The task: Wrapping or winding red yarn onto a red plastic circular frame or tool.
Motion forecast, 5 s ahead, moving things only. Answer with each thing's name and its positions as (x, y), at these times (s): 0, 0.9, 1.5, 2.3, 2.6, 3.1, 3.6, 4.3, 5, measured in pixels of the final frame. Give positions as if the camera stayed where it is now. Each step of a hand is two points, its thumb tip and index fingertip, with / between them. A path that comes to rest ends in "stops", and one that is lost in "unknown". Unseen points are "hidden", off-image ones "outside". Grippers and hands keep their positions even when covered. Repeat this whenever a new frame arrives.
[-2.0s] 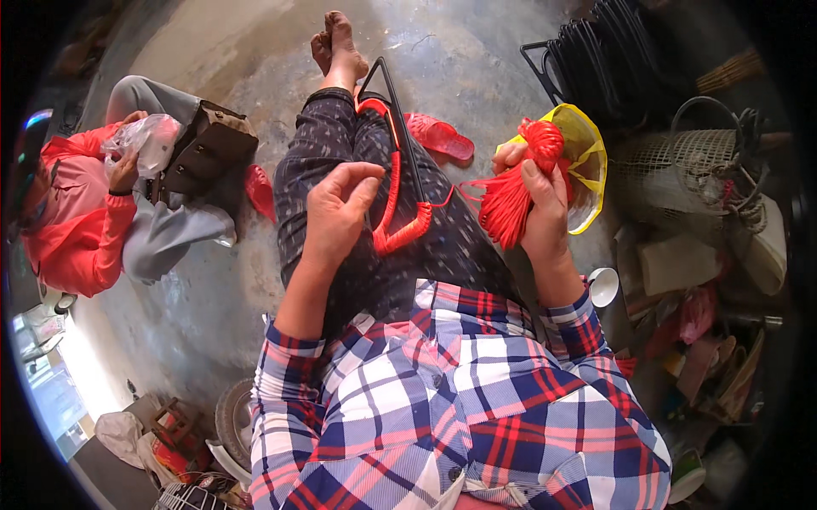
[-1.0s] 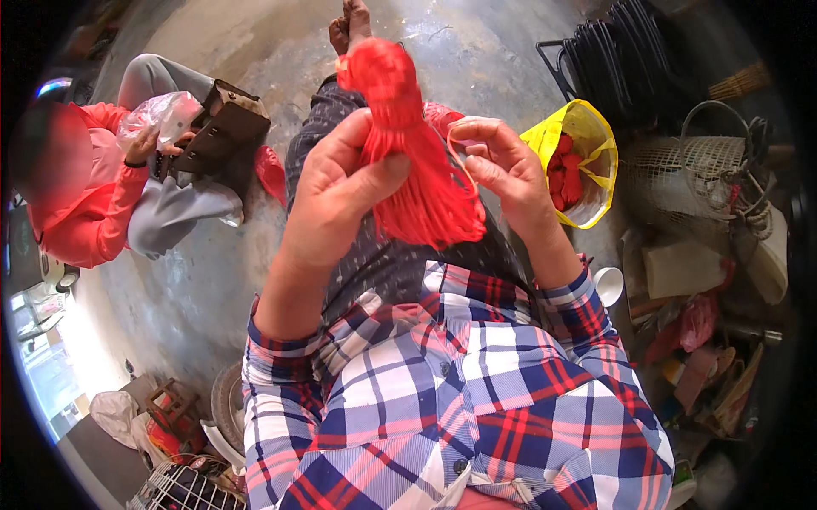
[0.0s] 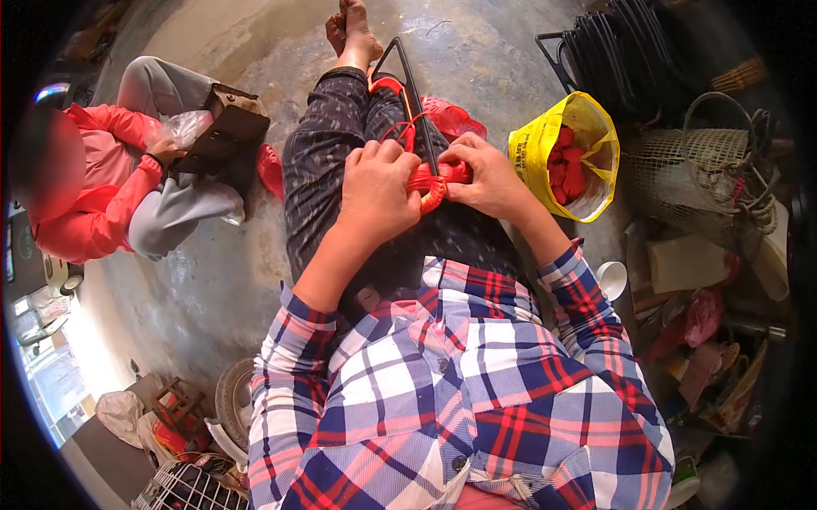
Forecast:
red yarn bundle: (428, 175) (505, 213) (500, 201) (613, 196) (522, 189) (429, 178) (601, 166) (515, 206) (516, 199)
black metal frame partly wrapped in red yarn: (411, 125) (419, 139) (423, 144) stops
left hand: (409, 189)/(410, 167) (431, 181)/(410, 142) (444, 191)/(422, 150) (442, 166)/(443, 160) (401, 154)/(402, 160) (394, 156)/(390, 162) (426, 155)/(421, 150) (426, 166)/(434, 169) (507, 233)/(507, 187)
right hand: (450, 186)/(446, 153) (533, 171)/(520, 179) (483, 188)/(488, 173) (654, 206)/(646, 143) (524, 193)/(507, 180) (439, 189)/(441, 146) (655, 163)/(631, 129) (502, 198)/(502, 191) (528, 205)/(469, 149)

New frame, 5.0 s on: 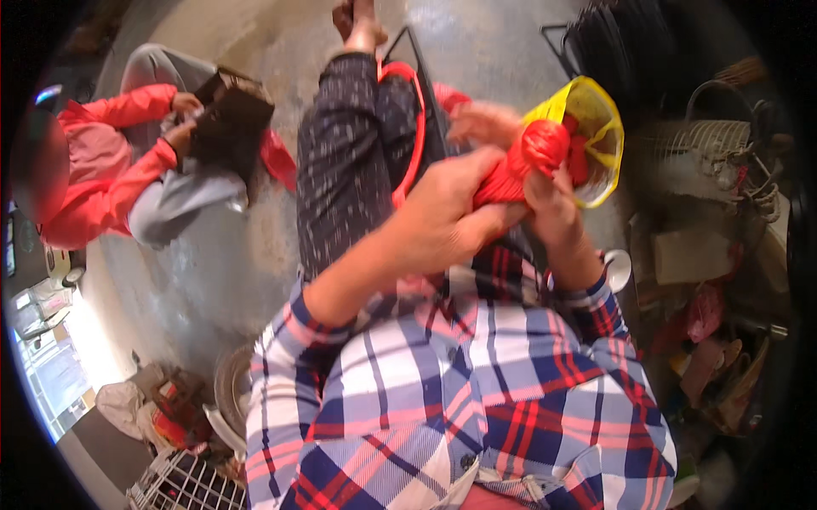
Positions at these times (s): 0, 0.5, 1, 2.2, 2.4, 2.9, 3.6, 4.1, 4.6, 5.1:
red yarn bundle: (521, 166) (365, 133) (442, 145) (492, 210) (578, 173) (514, 162) (466, 141) (518, 163) (583, 203) (521, 187)
black metal frame partly wrapped in red yarn: (421, 125) (421, 125) (424, 106) (420, 117) (411, 112) (411, 112) (411, 112) (411, 112) (415, 114) (419, 114)
left hand: (513, 201)/(512, 156) (343, 135)/(349, 108) (415, 158)/(412, 126) (435, 164)/(419, 120) (468, 180)/(469, 121) (401, 130)/(404, 140) (407, 123)/(410, 140) (430, 144)/(427, 150) (432, 148)/(432, 151) (493, 202)/(497, 162)
right hand: (534, 166)/(473, 116) (497, 128)/(474, 118) (468, 153)/(466, 129) (473, 196)/(465, 175) (597, 158)/(582, 121) (524, 170)/(516, 146) (480, 157)/(484, 117) (518, 144)/(507, 128) (588, 181)/(590, 169) (527, 174)/(502, 138)

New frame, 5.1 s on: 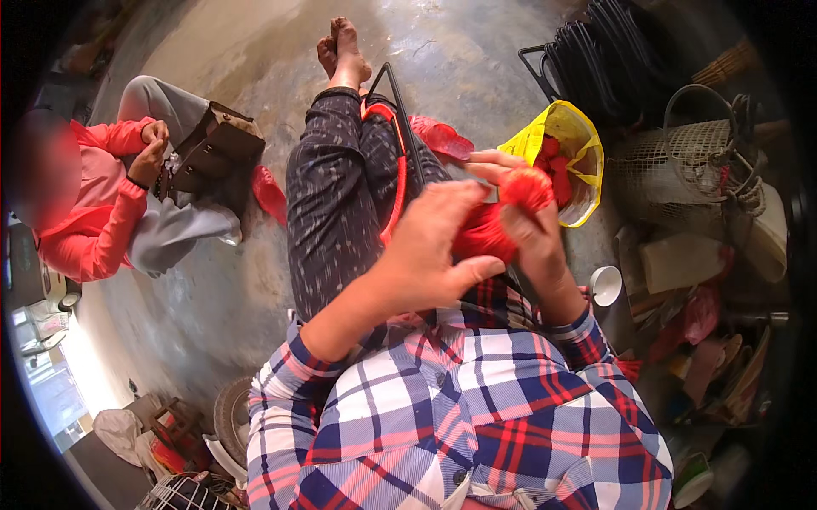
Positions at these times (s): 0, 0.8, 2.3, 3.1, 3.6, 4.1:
red yarn bundle: (503, 219) (417, 202) (582, 292) (421, 209) (598, 193) (555, 227)
black metal frame partly wrapped in red yarn: (403, 153) (407, 149) (387, 165) (387, 165) (387, 165) (401, 168)
left hand: (478, 234)/(480, 195) (400, 202)/(397, 188) (458, 221)/(447, 169) (395, 182)/(392, 186) (414, 194)/(412, 197) (417, 198)/(428, 198)
right hand: (508, 207)/(484, 172) (435, 210)/(435, 183) (602, 324)/(552, 262) (438, 231)/(430, 179) (609, 161)/(591, 146) (543, 205)/(533, 177)

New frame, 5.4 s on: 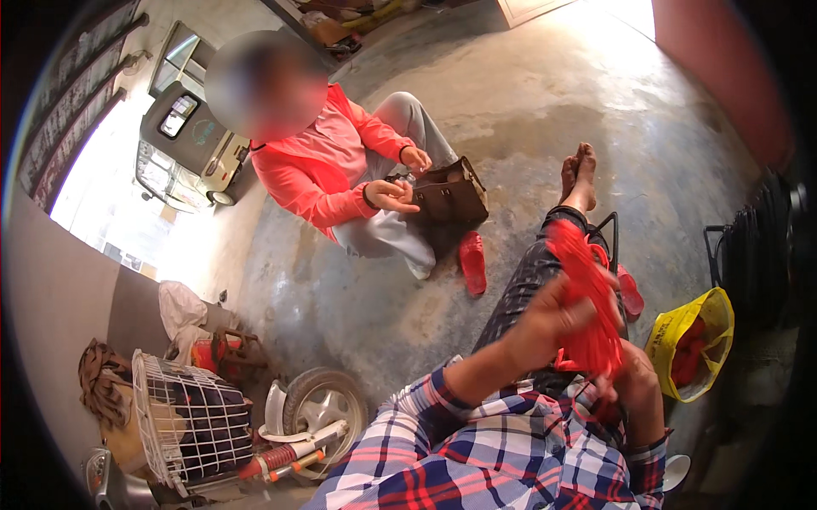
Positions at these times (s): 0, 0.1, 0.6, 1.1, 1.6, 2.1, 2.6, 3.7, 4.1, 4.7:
red yarn bundle: (587, 296) (544, 257) (577, 341) (581, 341) (574, 341) (565, 337) (578, 343) (580, 343) (580, 343) hidden
black metal frame partly wrapped in red yarn: (608, 274) (608, 274) (602, 295) (605, 295) (603, 304) (602, 301) (604, 295) stops
left hand: (587, 304)/(607, 276) (550, 261)/(560, 235) (568, 335)/(571, 326) (570, 335)/(572, 327) (560, 341)/(566, 328) (562, 334)/(566, 326) stops
right hand: (653, 347)/(614, 323) (661, 345)/(631, 328) (602, 342)/(608, 334) (601, 346)/(611, 334) (593, 346)/(598, 332) (590, 345)/(597, 333) (599, 345)/(608, 336) stops

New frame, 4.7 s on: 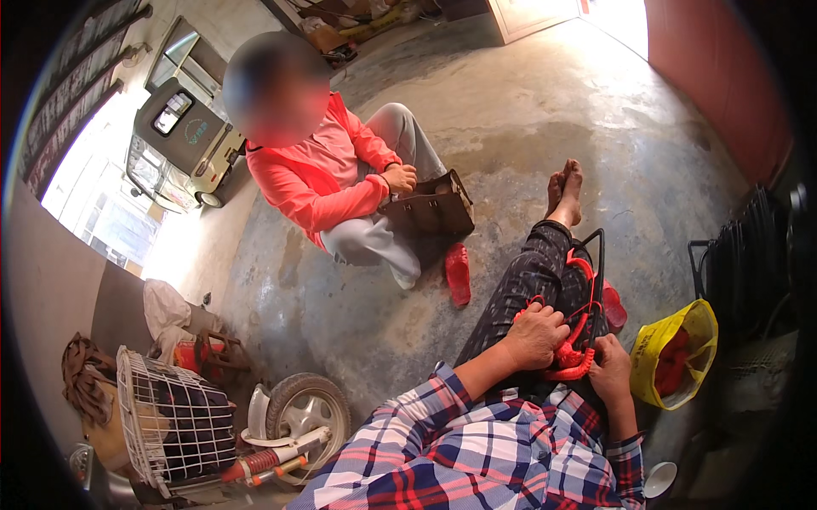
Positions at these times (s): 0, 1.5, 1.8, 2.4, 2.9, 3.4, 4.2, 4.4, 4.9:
red yarn bundle: hidden (564, 351) (565, 351) (567, 351) (548, 352) (551, 349) (552, 344) (553, 333) (550, 334)
black metal frame partly wrapped in red yarn: (591, 306) (591, 304) (593, 303) (591, 306) (574, 307) (578, 301) (575, 306) (575, 306) (583, 306)
right hand: (585, 356)/(594, 347) (585, 355)/(594, 346) (585, 355)/(594, 346) (587, 355)/(593, 342) (567, 355)/(574, 345) (568, 351)/(576, 341) (697, 307)/(702, 294) unknown

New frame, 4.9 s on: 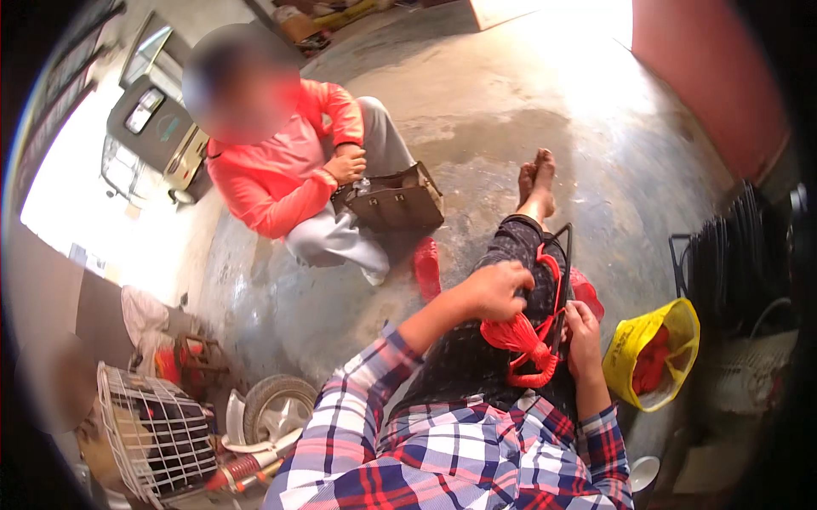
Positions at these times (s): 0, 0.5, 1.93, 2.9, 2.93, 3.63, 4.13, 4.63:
left hand: (516, 301)/(527, 285) (529, 264)/(523, 254) (526, 268)/(519, 258) (526, 257)/(519, 248) (528, 256)/(522, 247) (528, 264)/(521, 255) stops
right hand: (567, 305)/(563, 304) (571, 306)/(565, 311) (559, 320)/(560, 314) (560, 312)/(560, 304) stops

